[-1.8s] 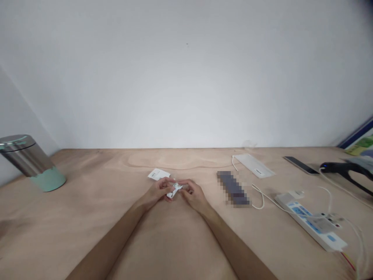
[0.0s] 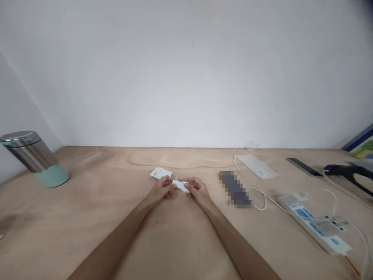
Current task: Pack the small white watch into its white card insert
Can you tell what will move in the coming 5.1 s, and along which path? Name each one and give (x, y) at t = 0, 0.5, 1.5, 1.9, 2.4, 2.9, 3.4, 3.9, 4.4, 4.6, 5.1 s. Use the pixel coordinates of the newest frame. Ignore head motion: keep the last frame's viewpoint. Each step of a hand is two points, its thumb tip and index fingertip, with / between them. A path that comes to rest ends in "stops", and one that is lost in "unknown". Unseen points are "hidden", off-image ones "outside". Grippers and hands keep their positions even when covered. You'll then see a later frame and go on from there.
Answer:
small white watch: (181, 186) (182, 186) (181, 184) (183, 183) (184, 183) (186, 181) (189, 188) (185, 189) (182, 186) stops
left hand: (178, 184)/(174, 184) (181, 188)/(176, 182) (178, 188)/(182, 182) (177, 187)/(180, 181) (179, 192)/(181, 182) (179, 190)/(180, 181) (186, 198)/(188, 190) (181, 197)/(185, 188) (182, 189)/(182, 182) (183, 192)/(183, 182) (179, 189)/(180, 188)
right hand: (185, 183)/(184, 182) (188, 182)/(186, 179) (188, 182)/(184, 180) (186, 182)/(185, 183) (188, 181)/(188, 177) (191, 184)/(188, 175) (190, 188)/(184, 178) stops

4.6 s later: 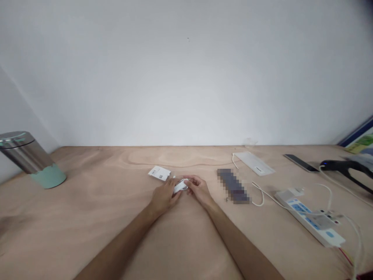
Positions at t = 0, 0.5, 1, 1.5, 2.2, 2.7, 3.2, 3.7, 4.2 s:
small white watch: (181, 185) (183, 183) (184, 182) (183, 183) (185, 185) (192, 185) (184, 180) (181, 182) (181, 182)
white card insert in clear sleeve: (159, 173) (159, 173) (159, 173) (159, 173) (159, 173) (160, 173) (166, 181) (166, 183) (168, 184)
left hand: (181, 190)/(181, 180) (178, 188)/(178, 187) (176, 191)/(182, 184) (176, 190)/(179, 188) (178, 187)/(178, 180) (163, 182)/(169, 169) (170, 187)/(172, 174) (172, 190)/(174, 177) (173, 189)/(175, 174)
right hand: (185, 180)/(183, 178) (185, 182)/(183, 178) (184, 183)/(184, 174) (185, 184)/(183, 175) (188, 180)/(186, 175) (194, 178)/(189, 175) (191, 175)/(192, 175) (187, 178)/(189, 178) (187, 178)/(189, 178)

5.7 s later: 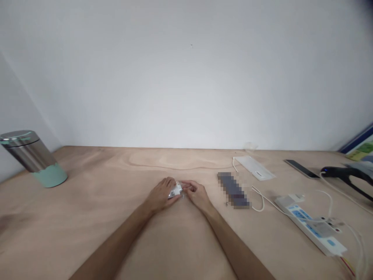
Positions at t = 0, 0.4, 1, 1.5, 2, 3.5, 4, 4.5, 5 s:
white card insert in clear sleeve: (174, 190) (173, 190) (172, 192) (172, 192) (175, 191) (178, 186) (178, 182) (178, 183) (177, 186)
left hand: (179, 195)/(178, 187) (178, 193)/(176, 188) (180, 196)/(176, 190) (179, 198)/(180, 190) (174, 198)/(181, 184) (174, 184)/(173, 184) (172, 184)/(168, 174) (169, 185)/(170, 173) (167, 188)/(173, 177)

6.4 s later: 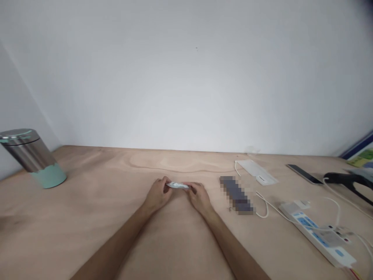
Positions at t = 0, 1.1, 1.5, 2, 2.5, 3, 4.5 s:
white card insert in clear sleeve: (178, 186) (178, 181) (177, 180) (176, 178) (174, 183) (173, 184) (174, 187)
left hand: (169, 189)/(171, 184) (169, 178)/(167, 186) (168, 177)/(169, 180) (166, 181)/(167, 169) (166, 186)/(166, 172) (166, 185)/(166, 178) (177, 193)/(175, 181)
right hand: (188, 188)/(183, 184) (185, 183)/(182, 184) (185, 181)/(183, 177) (184, 181)/(186, 171) (183, 183)/(182, 182) (181, 185)/(182, 181) (182, 189)/(180, 184)

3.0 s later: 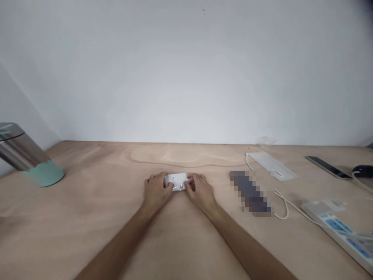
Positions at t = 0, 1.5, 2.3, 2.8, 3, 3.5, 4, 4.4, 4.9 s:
left hand: (169, 182)/(169, 174) (181, 192)/(180, 178) (177, 188)/(176, 179) (172, 189)/(173, 180) (171, 189)/(172, 180) (170, 189)/(171, 181) (170, 189)/(172, 180) (168, 190)/(172, 180) (176, 190)/(172, 181)
right hand: (186, 182)/(187, 178) (187, 186)/(185, 180) (187, 184)/(185, 179) (187, 185)/(187, 181) (188, 186)/(187, 181) (188, 186)/(182, 186) (187, 185)/(183, 184) (183, 190)/(182, 184) (187, 190)/(186, 185)

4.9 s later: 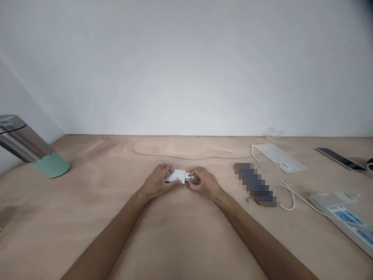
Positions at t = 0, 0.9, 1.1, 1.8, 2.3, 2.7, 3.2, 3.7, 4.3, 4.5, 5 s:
small white watch: (188, 177) (187, 171) stops
white card insert in clear sleeve: (176, 176) (166, 170) (163, 171) (155, 170) stops
left hand: (180, 181)/(175, 172) (171, 172)/(167, 165) (169, 173)/(168, 167) (178, 175)/(180, 169) (178, 174)/(178, 171) (181, 176)/(181, 169) (178, 175)/(181, 170) (178, 172)/(179, 163) (179, 174)/(180, 168) (178, 176)/(181, 165) (176, 174)/(178, 169)
right hand: (190, 182)/(189, 176) (193, 177)/(191, 171) (192, 176)/(191, 168) (190, 175)/(191, 172) (188, 173)/(187, 170) (188, 171)/(189, 169) (191, 169)/(189, 169) (190, 171)/(186, 168) (192, 170)/(189, 167) (191, 170)/(188, 168) (189, 176)/(187, 168)

